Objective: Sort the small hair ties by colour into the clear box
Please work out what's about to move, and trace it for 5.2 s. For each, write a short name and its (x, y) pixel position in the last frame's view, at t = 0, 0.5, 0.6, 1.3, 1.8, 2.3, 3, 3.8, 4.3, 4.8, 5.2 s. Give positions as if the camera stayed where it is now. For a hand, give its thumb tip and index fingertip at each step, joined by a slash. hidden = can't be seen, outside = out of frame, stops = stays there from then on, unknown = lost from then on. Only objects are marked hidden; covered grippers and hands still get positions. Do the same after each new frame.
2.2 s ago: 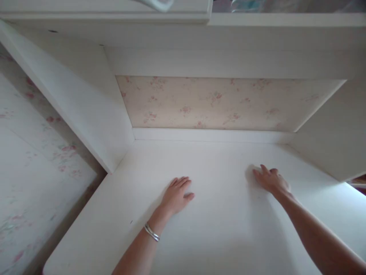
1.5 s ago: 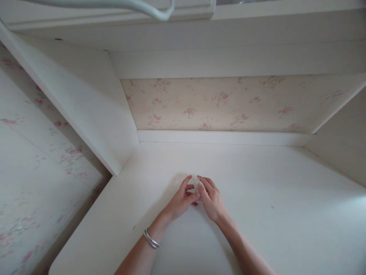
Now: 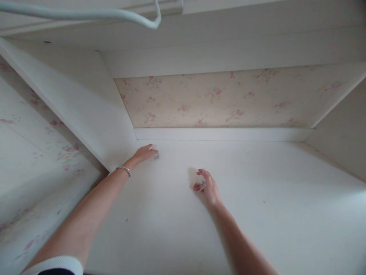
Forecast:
small clear plastic bag: (199, 181) (199, 182) (199, 182) (187, 180) (191, 185) (190, 190) (191, 180) (209, 171) (267, 181) (271, 185) (271, 185)
left hand: (158, 152)/(152, 144) (156, 148)/(152, 141) (157, 152)/(157, 145) (180, 175)/(184, 169) (184, 180)/(185, 173) (183, 179)/(189, 179) (185, 180)/(186, 190) (184, 180)/(189, 181) (186, 182)/(190, 184) (187, 184)/(190, 185) (190, 188)/(192, 193)
right hand: (205, 172)/(198, 171) (204, 173)/(197, 172) (204, 173)/(197, 171) (189, 185)/(194, 172) (185, 188)/(190, 174) (195, 177)/(191, 175) (195, 178)/(198, 169) (210, 174)/(215, 165) (269, 178)/(270, 177) unknown

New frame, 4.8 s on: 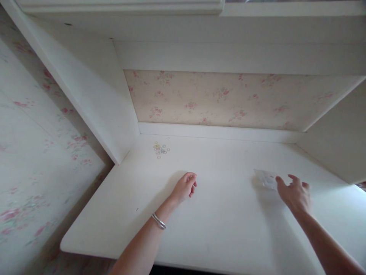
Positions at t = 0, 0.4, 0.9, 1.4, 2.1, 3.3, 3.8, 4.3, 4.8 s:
bunch of small coloured hair ties: (161, 150) (161, 150) (161, 150) (161, 150) (163, 145) (186, 160) (191, 158) (207, 172) (199, 170)
left hand: (196, 176)/(198, 178) (199, 180)/(200, 185) (201, 184)/(204, 188) (181, 165)/(181, 163) (169, 144)/(164, 138) (150, 143)/(146, 143) (192, 161)/(191, 156) (206, 169)/(208, 165) (193, 165)/(196, 161)

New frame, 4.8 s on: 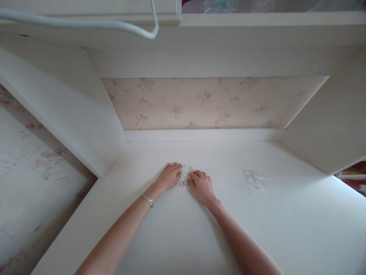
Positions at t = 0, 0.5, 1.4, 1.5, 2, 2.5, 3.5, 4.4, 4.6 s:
pink hair tie: hidden hidden (178, 187) (178, 187) (178, 187) (179, 188) (179, 199) stops
left hand: (181, 172)/(184, 166) (183, 185)/(182, 181) (178, 174)/(178, 169) (177, 173)/(177, 169) (179, 183)/(181, 184) (180, 188)/(181, 189) (179, 200)/(181, 202) (169, 188)/(171, 188) (168, 187)/(171, 187)
right hand: (191, 179)/(189, 175) (192, 186)/(189, 179) (203, 177)/(201, 176) (204, 176)/(201, 176) (202, 177)/(199, 178) (201, 178)/(198, 179) (197, 190)/(194, 189) (182, 194)/(180, 196) (184, 195)/(182, 198)

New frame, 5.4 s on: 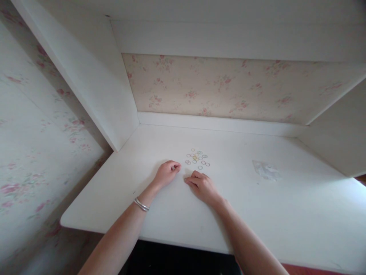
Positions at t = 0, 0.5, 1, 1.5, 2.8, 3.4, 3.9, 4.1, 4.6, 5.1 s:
left hand: (180, 167)/(182, 168) (181, 168)/(182, 169) (183, 165)/(185, 165) (186, 164)/(187, 166) (189, 178)/(190, 179) (185, 169)/(187, 170) (184, 170)/(186, 170) (184, 169)/(186, 169) (184, 169)/(186, 170) (187, 160)/(188, 159)
right hand: (189, 181)/(185, 182) (190, 178)/(186, 180) (191, 178)/(187, 180) (199, 168)/(195, 170) (196, 169)/(193, 167) (195, 172)/(188, 165) (195, 172)/(192, 175) (194, 175)/(190, 177) (192, 176)/(188, 177) (215, 160)/(212, 160)

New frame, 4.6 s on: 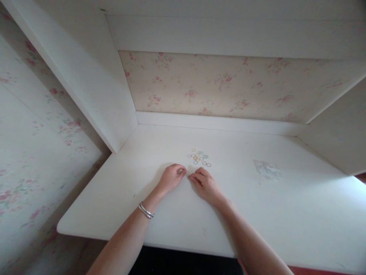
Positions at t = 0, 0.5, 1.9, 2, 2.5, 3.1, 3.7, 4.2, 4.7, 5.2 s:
left hand: (185, 171)/(187, 171) (188, 161)/(189, 160) (191, 177)/(193, 179) (190, 175)/(191, 177) (183, 163)/(183, 164) (182, 164)/(184, 164) (183, 164)/(184, 165) stops
right hand: (194, 177)/(190, 179) (217, 161)/(214, 161) (213, 162)/(210, 162) (211, 163)/(207, 163) (194, 155)/(193, 157) (192, 163)/(189, 167) (194, 178)/(189, 179) (210, 165)/(207, 166) (206, 173)/(202, 168) (207, 173)/(204, 175)

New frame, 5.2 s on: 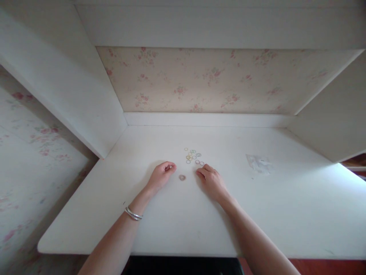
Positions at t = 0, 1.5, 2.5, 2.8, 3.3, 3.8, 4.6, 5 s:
blue hair tie: (197, 171) (189, 178) stops
left hand: (176, 167)/(176, 168) (191, 163)/(191, 165) (193, 177)/(194, 180) (190, 174)/(191, 177) (174, 165)/(174, 166) stops
right hand: (199, 172)/(197, 175) (208, 165)/(204, 165) (207, 165)/(203, 166) (207, 166)/(203, 166) (201, 163)/(197, 163) (195, 159)/(195, 161) (192, 179)/(189, 181) (193, 176)/(191, 177)

